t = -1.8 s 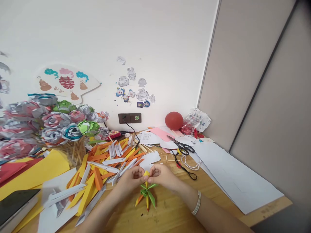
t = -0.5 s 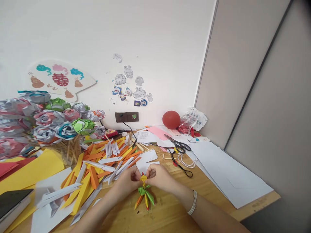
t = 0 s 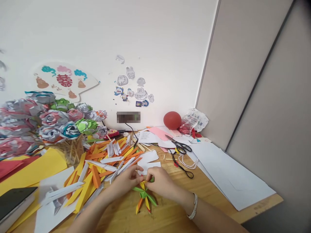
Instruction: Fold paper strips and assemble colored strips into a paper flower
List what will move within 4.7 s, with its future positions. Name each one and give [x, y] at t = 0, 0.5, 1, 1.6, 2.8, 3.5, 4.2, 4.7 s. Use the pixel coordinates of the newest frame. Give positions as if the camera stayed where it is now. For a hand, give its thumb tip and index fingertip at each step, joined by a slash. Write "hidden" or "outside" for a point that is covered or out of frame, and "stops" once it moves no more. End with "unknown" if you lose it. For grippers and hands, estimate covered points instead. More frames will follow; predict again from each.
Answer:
multicolored paper flower: [144, 193] [143, 191] [144, 184] [147, 185] [143, 191] [141, 193] [143, 169] [146, 181]
left hand: [145, 177]/[143, 176] [146, 176]/[140, 180] [144, 174]/[140, 173] [144, 180]/[145, 184] [145, 178]/[143, 179] [145, 180]/[142, 180] [140, 164]/[138, 164] [145, 171]/[138, 179]
right hand: [147, 183]/[147, 184] [143, 183]/[144, 187] [147, 178]/[145, 179] [148, 180]/[148, 182] [145, 183]/[146, 184] [142, 188]/[144, 189] [157, 156]/[155, 157] [147, 170]/[145, 166]

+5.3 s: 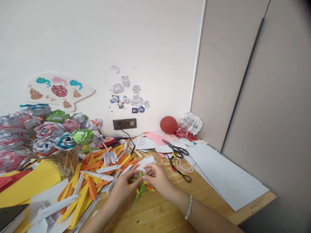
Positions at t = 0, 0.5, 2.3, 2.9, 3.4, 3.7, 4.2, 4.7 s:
multicolored paper flower: [142, 185] [141, 180] [146, 187] [144, 192] [144, 191] [143, 191] [143, 193] [143, 195]
left hand: [144, 178]/[144, 176] [142, 175]/[138, 174] [147, 179]/[142, 182] [143, 183]/[139, 187] [143, 183]/[141, 185] [142, 182]/[140, 185] [141, 186]/[141, 188] [139, 189]/[141, 190]
right hand: [143, 178]/[143, 170] [145, 176]/[142, 173] [146, 179]/[147, 175] [145, 182]/[147, 181] [145, 184]/[147, 181] [144, 185]/[145, 180] [144, 186]/[147, 185] [144, 189]/[144, 188]

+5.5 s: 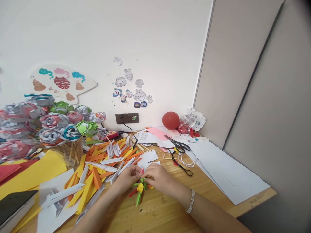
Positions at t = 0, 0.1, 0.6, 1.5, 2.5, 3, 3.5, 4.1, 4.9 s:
multicolored paper flower: [141, 186] [141, 186] [141, 184] [139, 187] [141, 188] [142, 173] [147, 169] [148, 165] [149, 166]
left hand: [146, 174]/[142, 175] [145, 174]/[142, 174] [143, 175]/[141, 174] [145, 175]/[142, 176] [145, 176]/[142, 176] [142, 164]/[139, 167] [144, 164]/[144, 163] [144, 172]/[141, 180] [146, 175]/[144, 183]
right hand: [144, 179]/[140, 180] [144, 179]/[140, 180] [143, 178]/[139, 178] [142, 183]/[143, 189] [143, 178]/[146, 187] [149, 164]/[148, 156] [146, 173]/[144, 164] [147, 167]/[147, 161] [149, 167]/[147, 164]

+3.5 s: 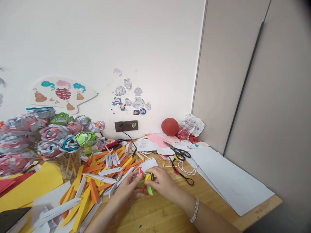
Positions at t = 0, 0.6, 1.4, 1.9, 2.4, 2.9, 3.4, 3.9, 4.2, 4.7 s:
multicolored paper flower: [147, 179] [148, 175] [149, 176] [149, 172] [147, 170] [147, 169] [147, 183] [147, 184] stops
left hand: [144, 174]/[144, 172] [144, 183]/[141, 191] [146, 186]/[144, 195] [143, 178]/[142, 190] [138, 174]/[138, 184] [138, 176]/[138, 170] [144, 179]/[144, 176] [146, 179]/[145, 178] [146, 180]/[144, 180] [146, 181]/[144, 182]
right hand: [146, 183]/[144, 174] [147, 177]/[147, 170] [149, 177]/[147, 173] [150, 174]/[150, 165] [159, 161]/[155, 160] [155, 167]/[152, 168] [148, 177]/[147, 172] [147, 179]/[147, 177] [147, 179]/[148, 177] [147, 181]/[147, 180]

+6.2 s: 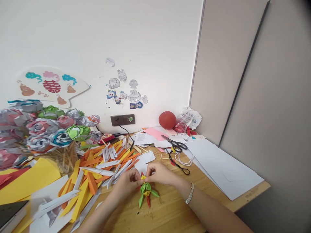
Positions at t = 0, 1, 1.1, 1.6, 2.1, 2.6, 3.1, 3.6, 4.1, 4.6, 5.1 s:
multicolored paper flower: [146, 188] [145, 188] [145, 188] [145, 192] [143, 190] [140, 186] [143, 177] [146, 172] [146, 172] [146, 164] [143, 166]
left hand: [146, 180]/[140, 183] [144, 175]/[141, 180] [145, 174]/[140, 180] [146, 176]/[142, 181] [143, 174]/[140, 179] [142, 170]/[136, 177] [141, 166]/[138, 169] [142, 169]/[139, 175] [143, 169]/[140, 175] [138, 166]/[137, 179] [139, 172]/[134, 179]
right hand: [144, 182]/[149, 179] [143, 180]/[142, 183] [144, 180]/[142, 184] [143, 185]/[143, 187] [145, 186]/[146, 191] [143, 183]/[142, 184] [142, 178]/[140, 173] [144, 171]/[142, 169] [144, 170]/[142, 169] [145, 168]/[145, 158] [144, 169]/[147, 160]

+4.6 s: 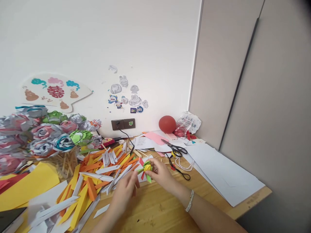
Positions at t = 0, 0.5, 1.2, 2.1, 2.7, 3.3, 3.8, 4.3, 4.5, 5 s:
multicolored paper flower: [146, 168] [144, 170] [143, 169] [144, 171] [144, 172] [144, 170] [144, 170] [144, 175] [144, 180] [143, 176]
left hand: [139, 171]/[138, 184] [140, 177]/[135, 185] [138, 178]/[137, 181] [140, 179]/[140, 185] [142, 173]/[140, 176] [141, 179]/[138, 187] [141, 179]/[137, 189] [132, 167]/[137, 180] [141, 171]/[144, 173] [147, 176]/[143, 175]
right hand: [145, 173]/[146, 162] [145, 174]/[148, 164] [146, 171]/[148, 165] [146, 168]/[149, 170] [148, 175]/[147, 169] [146, 173]/[148, 172] [149, 169]/[152, 172] [147, 172]/[147, 174] [146, 176]/[146, 177] [148, 169]/[145, 165]

